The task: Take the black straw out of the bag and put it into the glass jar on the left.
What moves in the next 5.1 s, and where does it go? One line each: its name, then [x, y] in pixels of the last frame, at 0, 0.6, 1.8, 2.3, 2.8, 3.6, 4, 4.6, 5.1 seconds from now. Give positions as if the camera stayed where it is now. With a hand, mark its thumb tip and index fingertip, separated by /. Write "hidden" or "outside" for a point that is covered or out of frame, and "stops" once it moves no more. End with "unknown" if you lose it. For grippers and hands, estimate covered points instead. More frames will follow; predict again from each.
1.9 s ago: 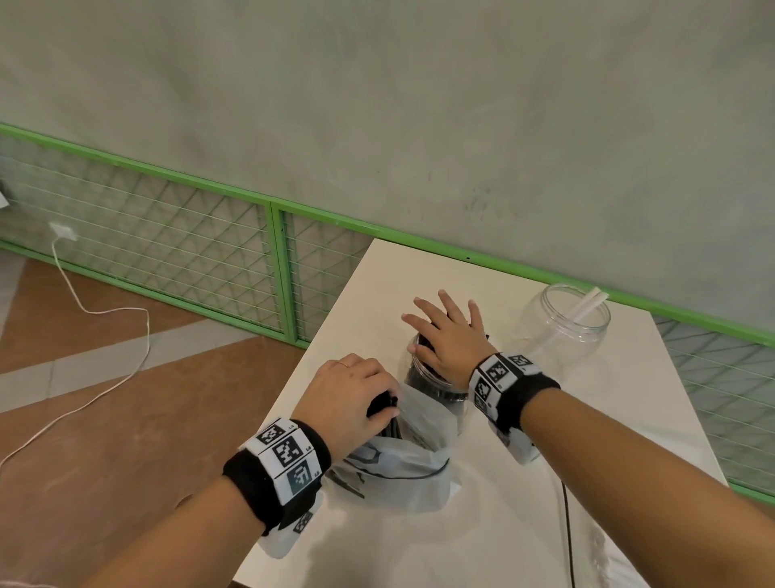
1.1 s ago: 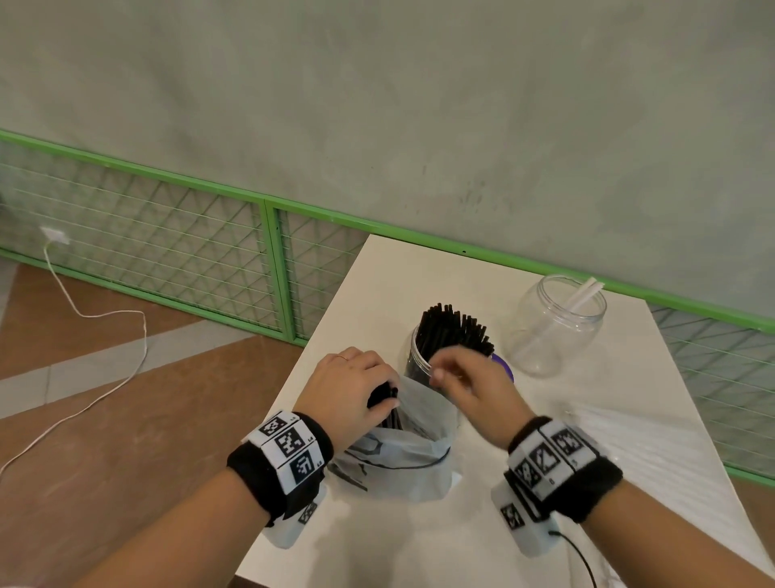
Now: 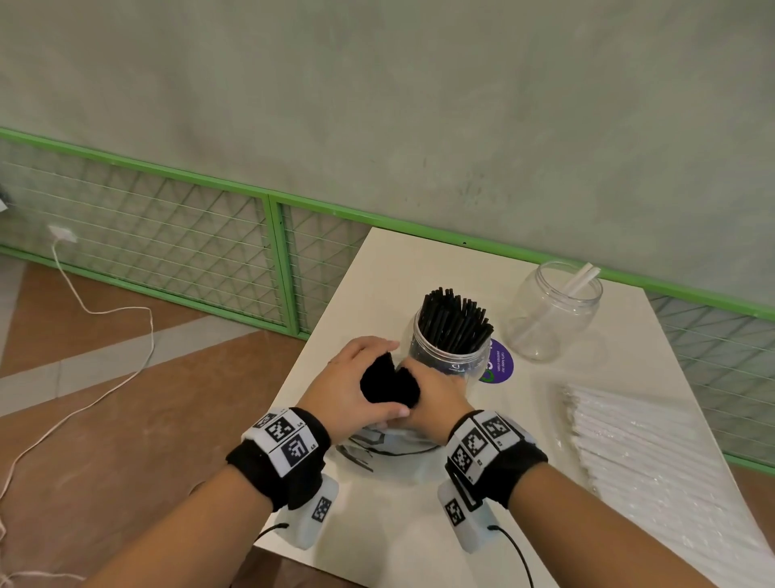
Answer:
bunch of black straws: hidden [450, 382] [469, 322] hidden hidden hidden hidden hidden hidden
translucent plastic bag: [394, 446] [394, 446] [394, 446] [394, 446] [394, 446] [394, 446] [394, 446] [400, 430] [399, 437]
left hand: [407, 411]/[400, 343] [396, 386]/[397, 371] [398, 386]/[401, 373] [398, 383]/[400, 370] [397, 385]/[400, 372] [398, 383]/[400, 370] [398, 384]/[400, 370] [398, 385]/[400, 374] [404, 381]/[400, 374]
right hand: [374, 415]/[390, 380] [421, 368]/[438, 378] [445, 314]/[475, 297] [462, 318]/[462, 289] [461, 308]/[479, 276] [427, 304]/[430, 295] [437, 298]/[442, 270] [421, 433]/[437, 377] [381, 405]/[387, 373]

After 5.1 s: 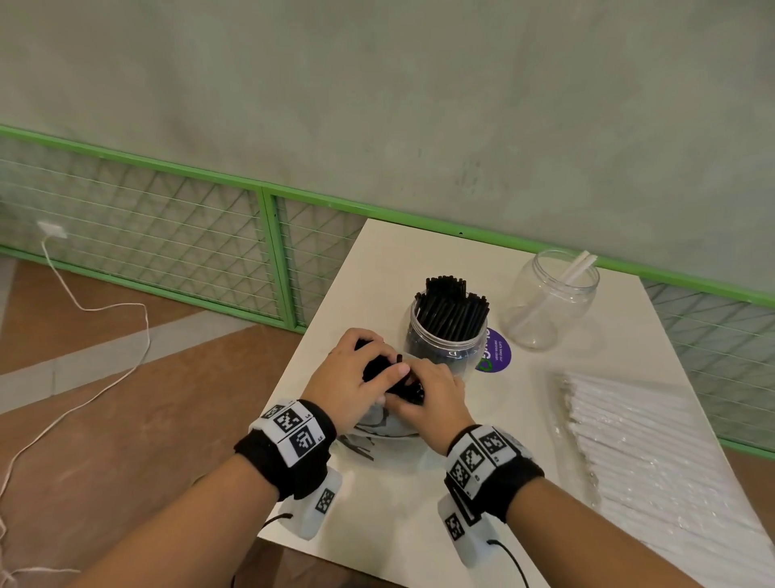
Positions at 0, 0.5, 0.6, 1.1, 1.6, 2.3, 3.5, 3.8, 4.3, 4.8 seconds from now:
bunch of black straws: [411, 389] [420, 373] [425, 373] [474, 346] [476, 280] [442, 306] hidden hidden hidden hidden
right hand: [381, 395]/[386, 363] [400, 380]/[406, 378] [404, 379]/[411, 376] [459, 328]/[452, 337] [460, 267]/[459, 269] [431, 299]/[426, 295] [434, 329]/[440, 280] [406, 312]/[410, 290] [427, 290]/[439, 272] [427, 415]/[421, 387]

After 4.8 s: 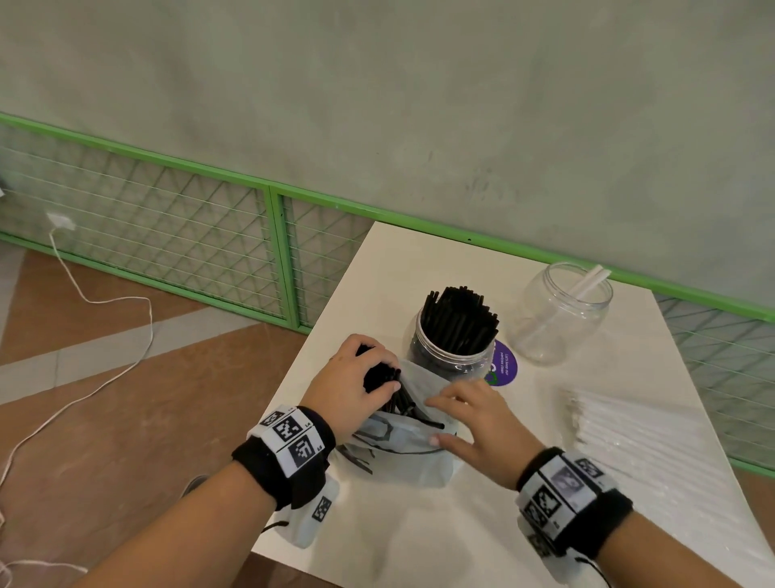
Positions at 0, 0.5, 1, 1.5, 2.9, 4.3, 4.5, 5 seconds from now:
bunch of black straws: hidden hidden hidden hidden [540, 293] [471, 324] hidden hidden
left hand: [396, 382]/[398, 369] [395, 384]/[397, 368] [395, 394]/[402, 378] [405, 400]/[412, 359] [400, 382]/[404, 371] stops
right hand: [430, 435]/[424, 403] [397, 370]/[395, 360] [376, 413]/[373, 375] [381, 404]/[387, 392] [515, 276]/[509, 277] [464, 282]/[468, 277] [444, 309]/[445, 299] [468, 308]/[463, 293]

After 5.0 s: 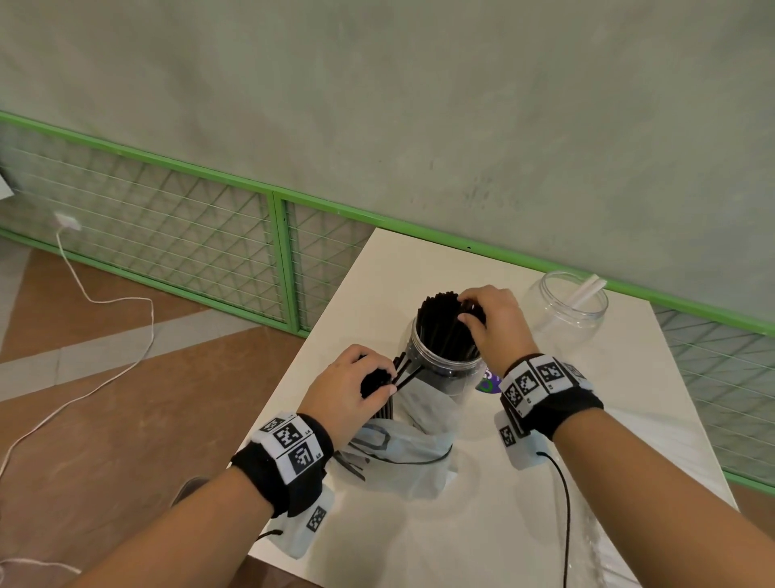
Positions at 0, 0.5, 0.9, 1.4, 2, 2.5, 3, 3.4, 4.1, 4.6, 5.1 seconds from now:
bunch of black straws: [377, 386] [377, 384] [376, 384] [377, 384] [377, 385] [377, 385] [356, 386] [358, 401] [367, 391] [350, 389] [342, 382]
bunch of black straws: hidden hidden hidden hidden hidden hidden hidden hidden hidden [397, 392] [426, 386]
translucent plastic bag: [397, 447] [397, 447] [397, 447] [397, 447] [397, 447] [397, 447] [387, 450] [387, 470] [383, 457] stops
left hand: [392, 384]/[396, 375] [392, 385]/[396, 374] [392, 384]/[397, 374] [392, 385]/[396, 374] [391, 385]/[396, 376] [391, 385]/[396, 375] [380, 395]/[372, 358] [382, 448]/[344, 350] [385, 411]/[374, 368] [380, 397]/[369, 383] [367, 388]/[358, 373]
right hand: [463, 315]/[458, 300] [434, 339]/[457, 297] [444, 323]/[453, 292] [475, 312]/[473, 294] [464, 317]/[478, 292] [401, 407]/[418, 367] [419, 441]/[431, 437] [394, 434]/[410, 387] [369, 413]/[371, 369] [367, 418]/[380, 391] [401, 380]/[405, 372]

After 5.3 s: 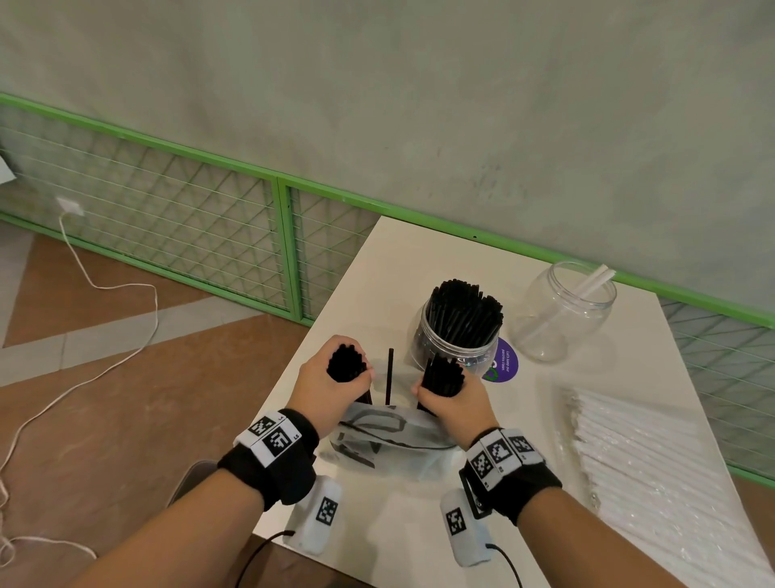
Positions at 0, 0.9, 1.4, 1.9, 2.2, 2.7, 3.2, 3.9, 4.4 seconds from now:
bunch of black straws: [441, 381] [464, 366] [484, 356] [509, 274] [490, 293] [473, 311] [458, 317] hidden hidden
right hand: [415, 386]/[424, 377] [438, 367]/[444, 366] [457, 349]/[455, 353] [487, 256]/[487, 258] [463, 291]/[465, 293] [474, 259]/[472, 251] [444, 308]/[443, 303] [444, 334]/[442, 300] [472, 313]/[460, 299]

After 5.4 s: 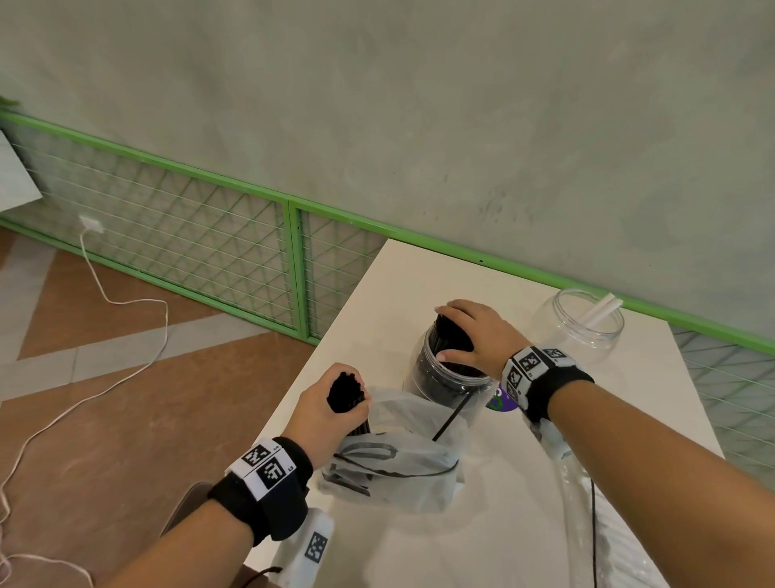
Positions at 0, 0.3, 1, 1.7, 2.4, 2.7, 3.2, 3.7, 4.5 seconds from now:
bunch of black straws: [346, 395] [347, 397] [349, 397] [348, 396] [364, 407] [359, 415] [343, 415] [335, 411] [335, 404]
bunch of black straws: hidden hidden hidden hidden hidden hidden [387, 417] [427, 410] [460, 410]
left hand: [369, 403]/[364, 390] [370, 403]/[364, 392] [370, 404]/[366, 392] [371, 404]/[365, 393] [391, 422]/[383, 391] [380, 421]/[384, 401] [371, 422]/[364, 415] [357, 409]/[357, 411] [356, 402]/[356, 407]
right hand: [434, 356]/[437, 311] [438, 334]/[447, 312] [441, 325]/[445, 303] [491, 350]/[495, 358] [385, 431]/[388, 405] [363, 441]/[367, 418] [358, 433]/[365, 427] [400, 405]/[406, 405] [417, 436]/[421, 436]

